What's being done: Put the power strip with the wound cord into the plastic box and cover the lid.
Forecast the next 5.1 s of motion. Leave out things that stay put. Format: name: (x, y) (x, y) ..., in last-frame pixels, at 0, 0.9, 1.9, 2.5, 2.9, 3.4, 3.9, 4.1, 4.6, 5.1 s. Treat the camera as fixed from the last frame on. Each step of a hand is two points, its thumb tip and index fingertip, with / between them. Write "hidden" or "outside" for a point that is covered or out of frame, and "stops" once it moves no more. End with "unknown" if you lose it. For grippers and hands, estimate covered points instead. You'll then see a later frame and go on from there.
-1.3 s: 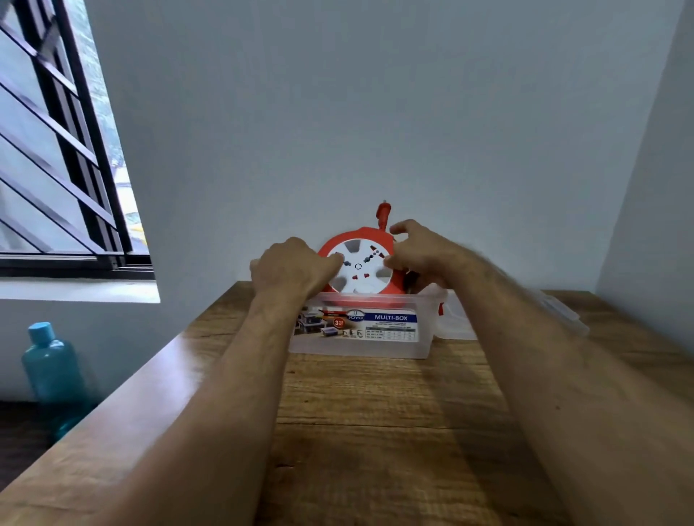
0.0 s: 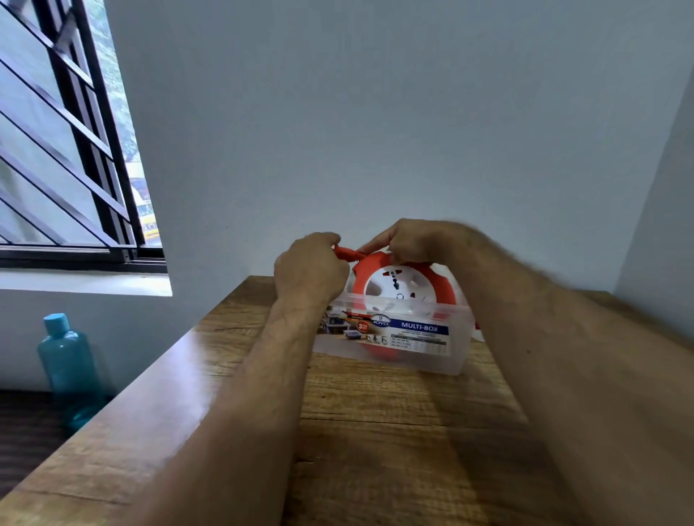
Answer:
red and white power strip reel: (399, 297) (427, 297) stops
clear plastic lid: (476, 325) (476, 325) (594, 305) (466, 144) (404, 242) (419, 271) stops
clear plastic box with label: (390, 333) (389, 328) (422, 326) stops
left hand: (333, 261)/(336, 237) (311, 258)/(310, 240) (335, 269)/(328, 247) (342, 257)/(332, 239) (304, 236)/(342, 249) (338, 259)/(339, 264) (342, 263)/(333, 270) (343, 265)/(334, 269) (347, 266)/(343, 274) (351, 264)/(340, 267)
right hand: (392, 253)/(356, 250) (474, 246)/(467, 235) (514, 285)/(514, 263) (487, 161)/(504, 159) (490, 231)/(470, 232) (502, 267)/(516, 272) (492, 266)/(503, 271) (489, 273)/(501, 274) (486, 279)/(493, 286) (494, 260)/(497, 261)

